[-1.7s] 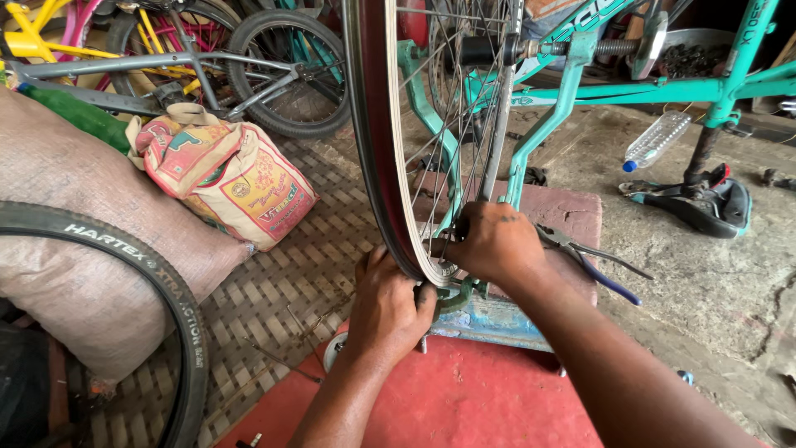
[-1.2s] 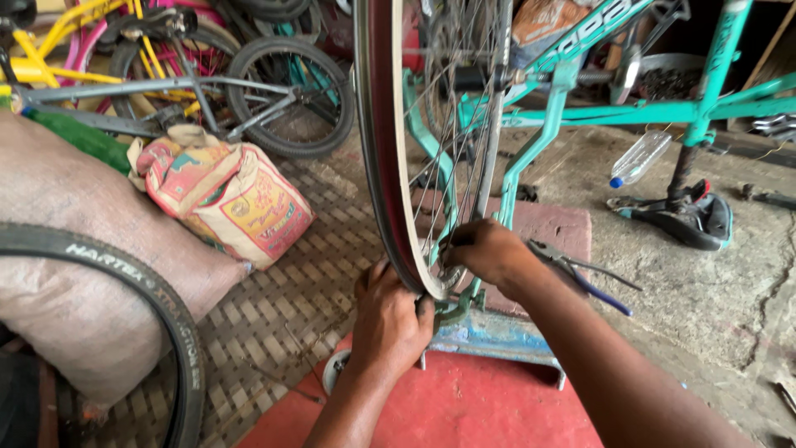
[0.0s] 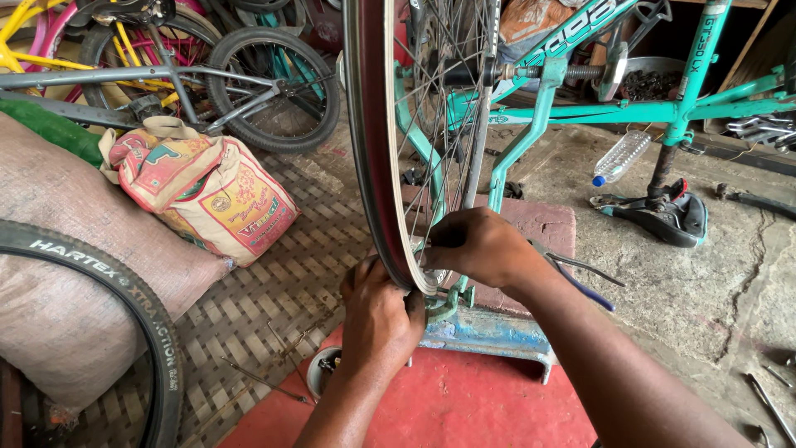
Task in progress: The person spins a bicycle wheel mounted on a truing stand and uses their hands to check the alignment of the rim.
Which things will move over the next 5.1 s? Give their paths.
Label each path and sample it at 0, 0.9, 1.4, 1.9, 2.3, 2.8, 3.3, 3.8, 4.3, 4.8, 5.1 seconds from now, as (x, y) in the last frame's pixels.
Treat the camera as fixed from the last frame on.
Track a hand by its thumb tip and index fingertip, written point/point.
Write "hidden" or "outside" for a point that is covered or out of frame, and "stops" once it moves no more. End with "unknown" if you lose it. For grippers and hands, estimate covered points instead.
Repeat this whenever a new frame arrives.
small metal spoke wrench: (424, 256) (425, 247) (429, 257) (430, 253) (422, 244) (424, 247) (434, 242) (426, 250) (429, 248) (443, 242) (435, 253)
right hand: (431, 263)/(438, 249) (433, 244)/(431, 231) (427, 238)/(430, 237) (434, 240)/(431, 236) (428, 246)/(437, 242) (432, 254)/(418, 242) (439, 235)/(435, 228) (428, 257)/(444, 246) (435, 249)/(427, 238) (452, 226)/(450, 228) (432, 236)/(437, 240)

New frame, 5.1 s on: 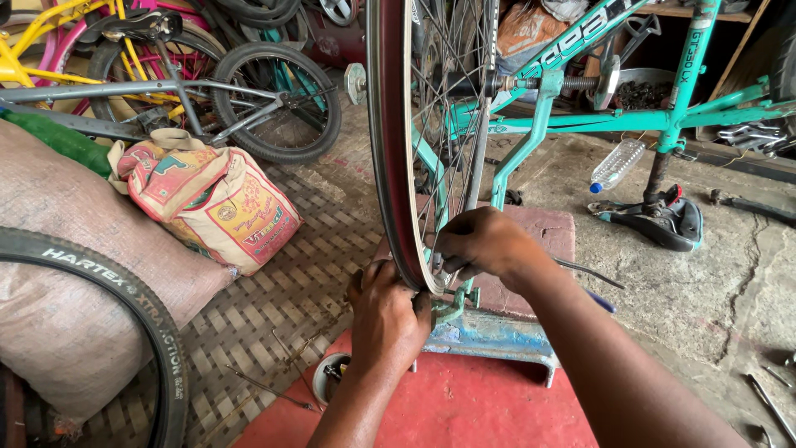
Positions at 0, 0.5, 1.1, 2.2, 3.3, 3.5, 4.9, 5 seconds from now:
bicycle wheel with dark red rim: (429, 131) (430, 128) (431, 128) (430, 128) (433, 127) (434, 128) (389, 114) (368, 125)
small metal spoke wrench: (438, 258) (435, 246) (436, 255) hidden (449, 254) (444, 249) (499, 254) (491, 259)
left hand: (425, 297)/(425, 281) (425, 298)/(424, 279) (422, 298)/(423, 284) (425, 297)/(425, 284) (425, 298)/(426, 289) (425, 297)/(427, 287) (357, 145)/(380, 151) (352, 155)/(370, 150)
right hand: (434, 241)/(439, 245) (442, 257)/(457, 250) (436, 252)/(437, 247) (437, 249)/(441, 245) (448, 249)/(449, 247) (443, 249)/(453, 251) (504, 275)/(504, 260) (501, 279)/(502, 262)

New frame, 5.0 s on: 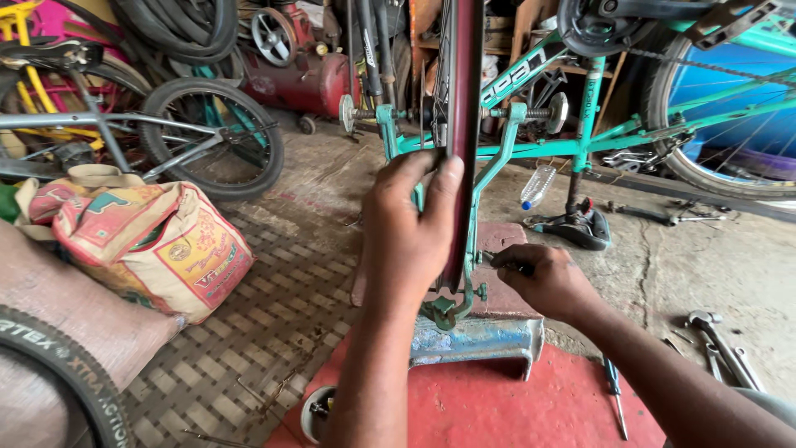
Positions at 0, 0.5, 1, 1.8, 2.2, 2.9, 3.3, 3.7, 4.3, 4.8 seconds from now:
bicycle wheel with dark red rim: (460, 137) (459, 139) (461, 138) (461, 141) (449, 155) (460, 155) (462, 155) (459, 162) (474, 147) (425, 149)
small metal spoke wrench: (490, 259) (484, 261) (484, 262) (483, 264) (481, 269) (483, 268) (483, 269) (485, 269) (482, 243) (456, 256)
left hand: (455, 158)/(450, 158) (410, 276)/(410, 253) (396, 281)/(405, 266) (395, 278)/(402, 268) (455, 219)/(439, 205) (394, 289)/(402, 271) (414, 281)/(412, 258) (447, 281)/(434, 274) (466, 264)/(458, 246) (446, 297)/(439, 284)
right hand: (502, 273)/(498, 260) (492, 282)/(489, 268) (488, 279)/(487, 270) (485, 290)/(486, 283) (484, 293)/(485, 285) (496, 282)/(494, 278) (493, 289)/(491, 280) (502, 284)/(494, 273) (490, 247)/(484, 233) (468, 253)/(452, 246)

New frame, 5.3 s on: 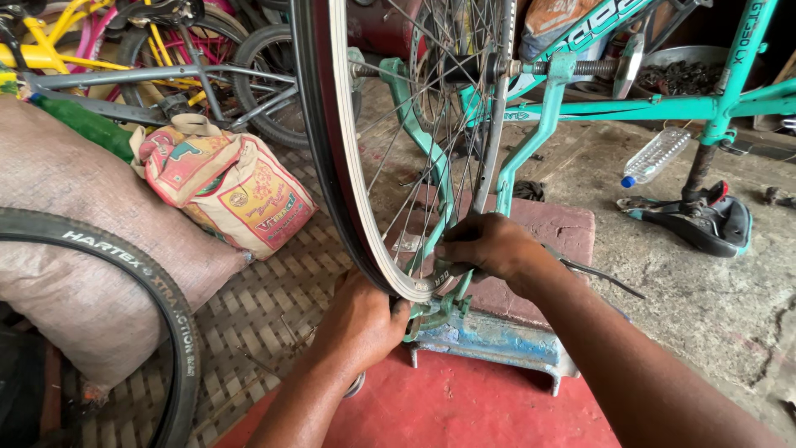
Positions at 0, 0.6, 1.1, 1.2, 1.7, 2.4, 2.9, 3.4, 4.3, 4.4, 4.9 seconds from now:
bicycle wheel with dark red rim: (404, 131) (411, 133) (410, 128) (412, 130) (414, 130) (415, 130) (418, 127) (421, 126) (423, 113) stops
small metal spoke wrench: (442, 258) (435, 252) (446, 241) (439, 244) (425, 257) (414, 255) (416, 250) (425, 249) stops
left hand: (408, 302)/(406, 286) (408, 300)/(409, 284) (409, 294)/(405, 280) (409, 294)/(407, 280) (410, 297)/(408, 275) (412, 296)/(408, 273) (410, 297)/(407, 270) (408, 295)/(410, 278) (408, 295)/(413, 276) (406, 297)/(412, 278) (411, 300)/(409, 289)
right hand: (440, 251)/(445, 248) (438, 258)/(437, 246) (455, 238)/(454, 228) (446, 248)/(442, 235) (421, 260)/(431, 252) (421, 257)/(418, 242) (415, 255)/(442, 254) (430, 246)/(442, 246) (424, 260)/(426, 247) (430, 267)/(423, 248) (434, 253)/(446, 233)

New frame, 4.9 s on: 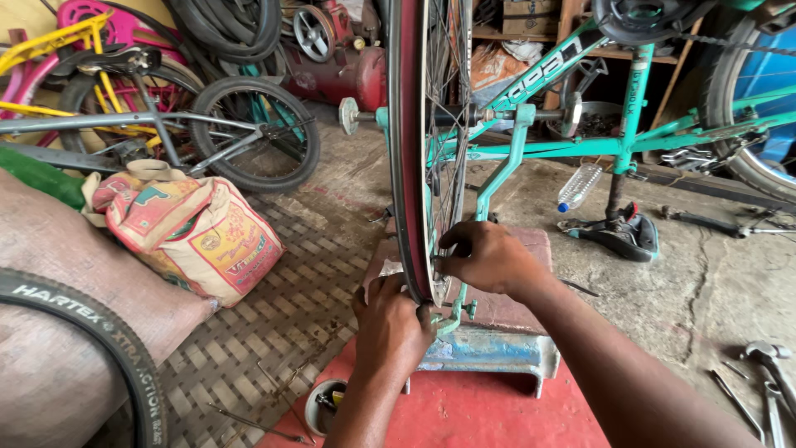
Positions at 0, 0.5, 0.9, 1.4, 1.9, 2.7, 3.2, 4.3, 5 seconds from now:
bicycle wheel with dark red rim: (427, 147) (432, 144) (432, 147) (437, 135) (434, 136) (458, 149) (453, 173) (469, 149) (469, 148)
small metal spoke wrench: (438, 261) (452, 254) (463, 248) (477, 240) (517, 284) (528, 296) (516, 295) (524, 299) (524, 299)
left hand: (426, 311)/(423, 301) (425, 309)/(426, 299) (424, 312)/(425, 298) (425, 333)/(401, 267) (430, 345)/(409, 293) (428, 281)/(406, 261) (463, 245)/(447, 253) (418, 311)/(419, 300) (419, 311)/(420, 305)
right hand: (444, 265)/(449, 249) (440, 265)/(446, 258) (444, 265)/(451, 266) (474, 241)/(468, 237) (527, 298)/(530, 284) (534, 317)/(535, 299) (513, 307)/(522, 304) stops

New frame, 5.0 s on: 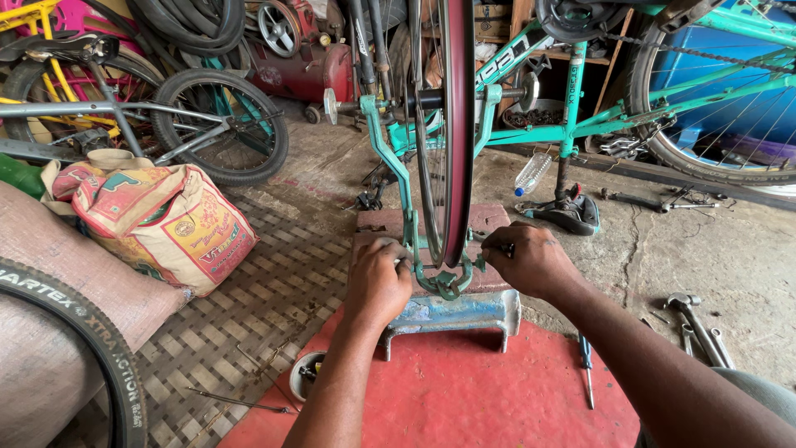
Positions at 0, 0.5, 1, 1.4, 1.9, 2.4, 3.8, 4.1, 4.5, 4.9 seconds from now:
bicycle wheel with dark red rim: (444, 124) (444, 124) (445, 125) (445, 124) (446, 125) (447, 125) (411, 140) (412, 140) stops
small metal spoke wrench: (490, 246) (489, 246) (489, 246) (488, 246) (490, 247) (486, 242) (442, 234) (437, 235) stops
left hand: (404, 263)/(405, 259) (403, 262)/(406, 257) (399, 265)/(403, 258) (406, 264)/(407, 252) (404, 263)/(407, 258) (449, 262)/(436, 262) (442, 270)/(440, 256) stops
right hand: (485, 253)/(486, 248) (486, 255)/(487, 247) (486, 255)/(488, 249) (486, 254)/(487, 248) (486, 256)/(488, 249) (491, 250)/(487, 241) (452, 235)/(440, 231) (441, 239)/(447, 237) (439, 244)/(445, 236) (435, 240)/(436, 234)

